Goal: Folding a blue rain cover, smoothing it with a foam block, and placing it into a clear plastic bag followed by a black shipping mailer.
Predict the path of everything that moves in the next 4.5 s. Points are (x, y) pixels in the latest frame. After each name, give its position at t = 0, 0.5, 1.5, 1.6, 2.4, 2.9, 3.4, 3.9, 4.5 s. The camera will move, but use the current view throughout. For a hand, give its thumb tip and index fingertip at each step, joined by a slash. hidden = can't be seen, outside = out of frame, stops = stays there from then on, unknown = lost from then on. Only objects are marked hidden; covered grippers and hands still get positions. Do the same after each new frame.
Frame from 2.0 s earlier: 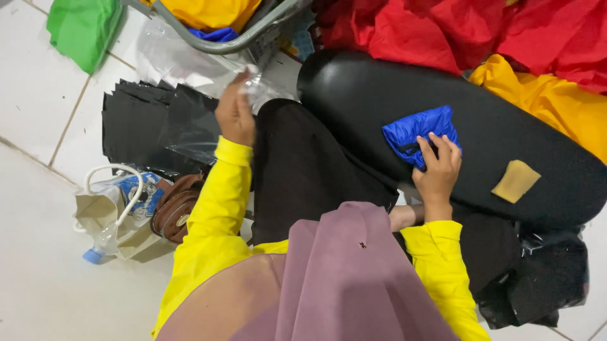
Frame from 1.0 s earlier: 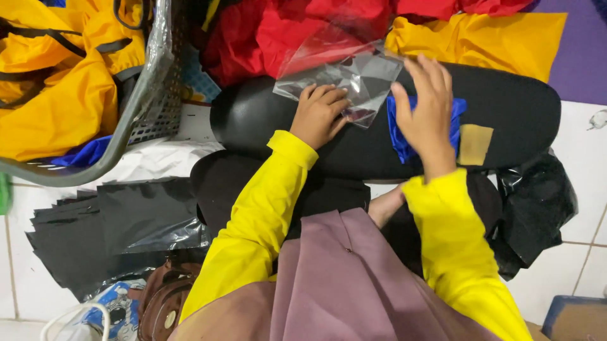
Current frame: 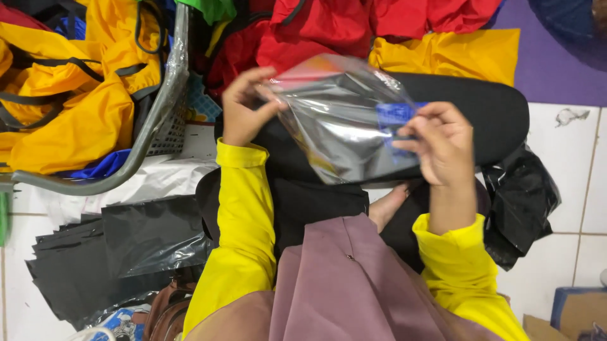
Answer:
blue rain cover: (402, 128) (402, 128) (402, 128) (402, 128) (402, 128) (402, 128) (409, 130) (444, 154) (370, 165)
clear plastic bag: (343, 118) (328, 118) (306, 104) (305, 99) (318, 106) (327, 100) (324, 98) (326, 102) (329, 97)
left hand: (290, 102)/(272, 72) (305, 116)/(282, 68) (250, 94)/(242, 90) (322, 113)/(315, 105) (355, 166)/(357, 147) (353, 126)/(352, 122) (365, 147)/(367, 135) (353, 141)/(370, 132) (356, 144)/(377, 129)
right hand: (415, 120)/(420, 113) (368, 141)/(384, 108) (350, 158)/(339, 163) (346, 163)/(335, 164) (367, 158)/(366, 160) (378, 167)/(383, 153) (410, 132)/(437, 160) (429, 153)/(462, 161) (368, 172)/(395, 150)

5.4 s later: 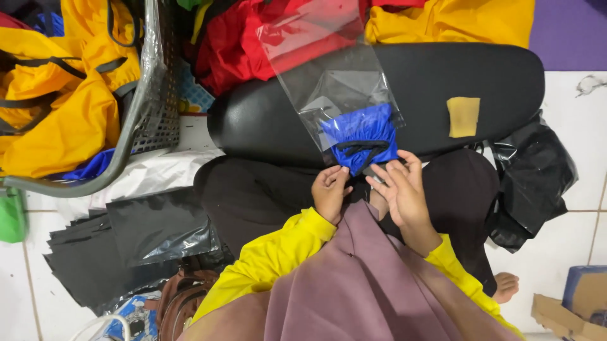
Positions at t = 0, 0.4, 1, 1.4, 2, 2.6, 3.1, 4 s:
blue rain cover: (361, 138) (343, 128) (332, 108) (319, 85) (318, 83) (331, 105) (336, 112) (342, 120)
clear plastic bag: (332, 85) (329, 89) (320, 88) (327, 101) (337, 113) (344, 133) (344, 140) (342, 117)
left hand: (346, 169)/(339, 167) (333, 159)/(333, 160) (346, 165)/(346, 163) (352, 184)/(352, 182) (319, 177)/(317, 160) (319, 166)/(320, 166) (321, 159)/(323, 148) (307, 132)/(311, 138)
right hand: (389, 165)/(400, 152) (372, 149)/(371, 133) (387, 131)/(361, 122) (399, 113)/(354, 96) (397, 175)/(396, 137) (408, 165)/(408, 158) (374, 151)/(371, 132) (383, 118)/(381, 131)

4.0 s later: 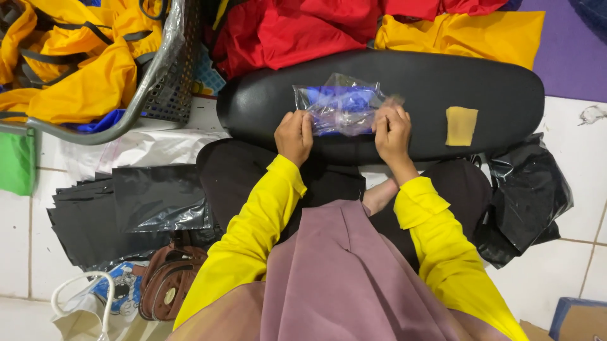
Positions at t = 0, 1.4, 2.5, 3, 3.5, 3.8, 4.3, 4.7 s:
blue rain cover: (341, 110) (339, 83) (343, 99) (354, 83) (343, 97) (341, 94) (340, 89) (339, 87)
clear plastic bag: (341, 106) (348, 70) (345, 86) (356, 89) (343, 97) (339, 93) stops
left hand: (306, 116)/(310, 124) (357, 105)/(364, 77) (335, 93)/(318, 78) (334, 106)/(336, 108) (321, 129)/(321, 125) (315, 112)/(308, 115) (354, 112)/(367, 92) (351, 115)/(358, 86)
right hand: (381, 113)/(378, 127) (348, 108)/(354, 80) (354, 106)/(385, 79) (379, 110)/(381, 121) (376, 112)/(377, 122) (365, 96)/(370, 108) (366, 98)/(384, 95) (339, 113)/(350, 78)

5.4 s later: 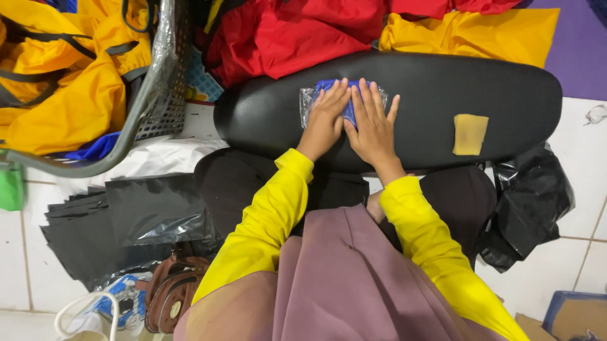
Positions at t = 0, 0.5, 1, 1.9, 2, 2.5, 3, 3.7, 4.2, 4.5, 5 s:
blue rain cover: (343, 100) (341, 105) (361, 134) (387, 171) (383, 179) (393, 173) (381, 166) (362, 175) hidden hidden hidden
clear plastic bag: (341, 102) (341, 105) (362, 135) (388, 173) (383, 179) (391, 169) (381, 169) (363, 179) hidden hidden hidden
black shipping mailer: (157, 209) (157, 209) (159, 210) (207, 227) (244, 198) (288, 124) (328, 127) (318, 123) (331, 122) (330, 118) (330, 146)
left hand: (339, 113)/(353, 87) (320, 150)/(327, 140) (211, 216)/(193, 205) (213, 229)/(216, 231) (251, 212)/(252, 213) (331, 136)/(331, 136) (358, 159)/(359, 153) (349, 152)/(337, 147) (339, 150)/(337, 145) (347, 166)/(343, 161) (306, 182)/(304, 161)
right hand: (343, 119)/(353, 88) (348, 121)/(358, 91) (350, 152)/(385, 127) (388, 167)/(393, 153) (393, 175)/(402, 155) (397, 177)/(426, 158) (382, 149)/(383, 134) (377, 163)/(385, 144) (349, 175)/(347, 169) (348, 170)/(350, 170) (410, 164)/(394, 154)

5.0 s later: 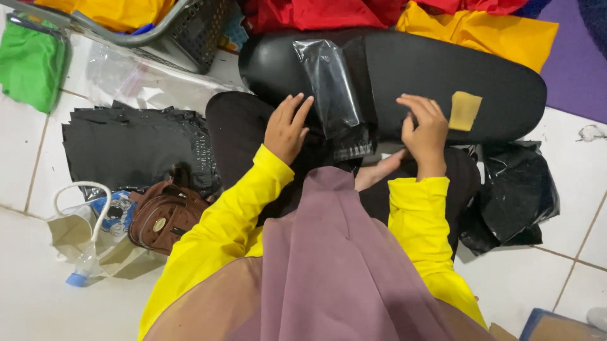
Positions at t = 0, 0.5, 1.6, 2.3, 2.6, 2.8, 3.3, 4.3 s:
black shipping mailer: (337, 95) (339, 91) (340, 87) (337, 75) (325, 67) (327, 66) (328, 66) (339, 80)
left hand: (309, 130)/(311, 100) (325, 125)/(328, 121) (307, 91)/(310, 89) (342, 92)/(352, 69) (335, 90)/(341, 66) (335, 90)/(341, 66) (337, 90)/(341, 63) (335, 90)/(343, 69)
right hand: (405, 122)/(391, 105) (381, 122)/(368, 110) (377, 90)/(374, 92) (369, 82)/(378, 80) (327, 77)/(338, 50) (329, 78)/(339, 50) (331, 76)/(342, 49) (348, 89)/(365, 78)

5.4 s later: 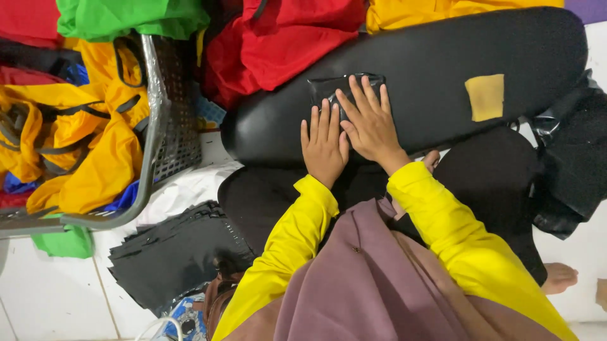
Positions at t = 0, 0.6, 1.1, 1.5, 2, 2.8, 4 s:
black shipping mailer: (347, 104) (358, 105) (406, 169) (605, 235) outside outside (533, 236)
left hand: (344, 132)/(337, 106) (343, 133)/(333, 109) (367, 194)/(359, 167) (448, 157)/(466, 137) (524, 164)/(549, 140) (559, 111)/(553, 102) (221, 241)/(209, 235)
right hand: (340, 121)/(336, 91) (345, 121)/(380, 84) (407, 156)/(420, 140) (604, 229)/outside outside outside (397, 206)/(394, 187)

